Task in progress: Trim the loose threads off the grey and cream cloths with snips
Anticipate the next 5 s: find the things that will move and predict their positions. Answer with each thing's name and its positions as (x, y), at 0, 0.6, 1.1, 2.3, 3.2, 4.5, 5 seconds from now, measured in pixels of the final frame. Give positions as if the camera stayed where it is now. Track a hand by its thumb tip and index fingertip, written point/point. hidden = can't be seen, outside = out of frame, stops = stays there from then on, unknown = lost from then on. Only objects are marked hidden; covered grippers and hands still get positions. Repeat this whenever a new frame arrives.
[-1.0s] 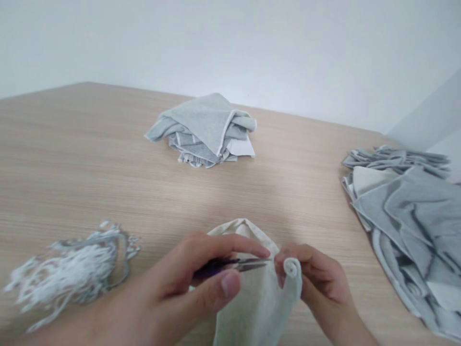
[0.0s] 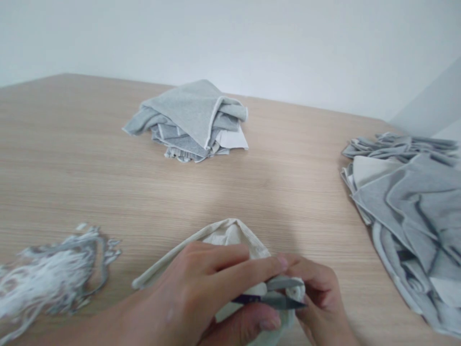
purple-handled thread snips: (267, 293) (273, 297) (274, 300) (273, 298) (272, 304) (268, 299) (270, 300)
cream cloth: (238, 274) (237, 273) (236, 274) (237, 278) (237, 280) (236, 282) (235, 283)
left hand: (275, 320)/(295, 270) (272, 329)/(292, 264) (273, 336)/(296, 263) (278, 330)/(286, 272) (279, 326)/(288, 282) (267, 321)/(274, 273) (261, 324)/(275, 276)
right hand: (292, 304)/(281, 290) (296, 304)/(281, 290) (296, 309)/(282, 289) (292, 307)/(281, 291) (289, 306)/(283, 297) (288, 310)/(283, 294) (287, 312)/(282, 299)

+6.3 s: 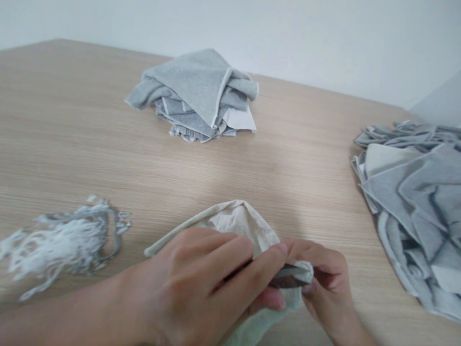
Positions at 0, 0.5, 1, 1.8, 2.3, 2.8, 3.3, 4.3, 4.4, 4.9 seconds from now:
purple-handled thread snips: (279, 278) (280, 276) (280, 278) (269, 268) (278, 276) stops
left hand: (279, 288)/(286, 249) (272, 293)/(282, 253) (278, 296)/(287, 254) (275, 293)/(282, 242) (278, 294)/(285, 251) (280, 296)/(283, 253) (275, 294)/(281, 260) (278, 291)/(283, 256) (280, 294)/(286, 257) (290, 307)/(301, 262)
right hand: (298, 288)/(289, 274) (301, 291)/(290, 279) (302, 292)/(292, 279) (296, 285)/(290, 280) (295, 286)/(288, 271) (297, 289)/(288, 280) (295, 288)/(288, 282) (295, 290)/(289, 285) (294, 290)/(289, 285) (294, 290)/(288, 278)

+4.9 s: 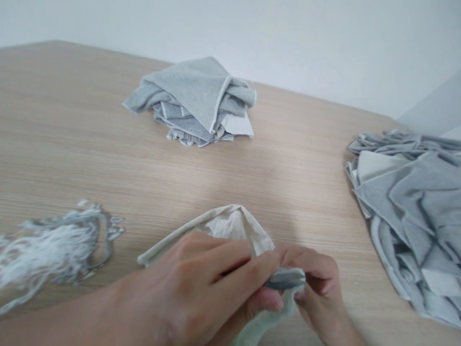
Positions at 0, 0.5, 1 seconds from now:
left hand: (288, 313)/(298, 267) (276, 298)/(283, 258) (273, 295)/(284, 256)

